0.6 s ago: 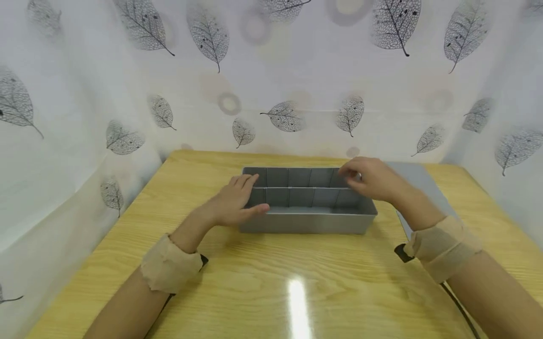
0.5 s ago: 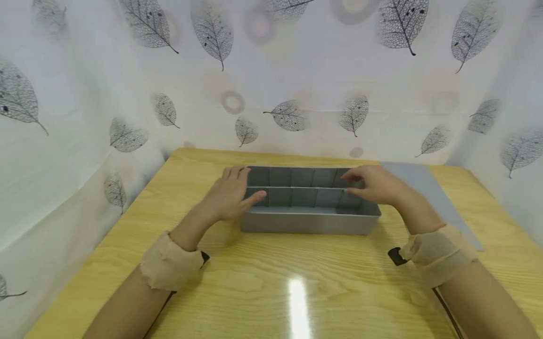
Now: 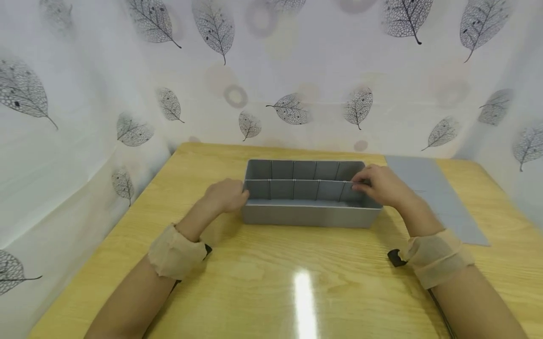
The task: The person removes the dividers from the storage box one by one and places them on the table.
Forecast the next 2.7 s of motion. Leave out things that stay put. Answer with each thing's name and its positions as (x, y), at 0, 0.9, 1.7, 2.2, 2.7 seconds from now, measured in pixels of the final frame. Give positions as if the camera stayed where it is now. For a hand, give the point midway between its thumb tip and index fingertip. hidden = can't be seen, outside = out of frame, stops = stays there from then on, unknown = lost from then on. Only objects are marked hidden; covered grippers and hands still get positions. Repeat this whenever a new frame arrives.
long gray slotted divider: (307, 189) (307, 186) (307, 184) (307, 186) (307, 176)
right hand: (352, 186) (353, 183) (352, 182) (351, 183) (356, 174)

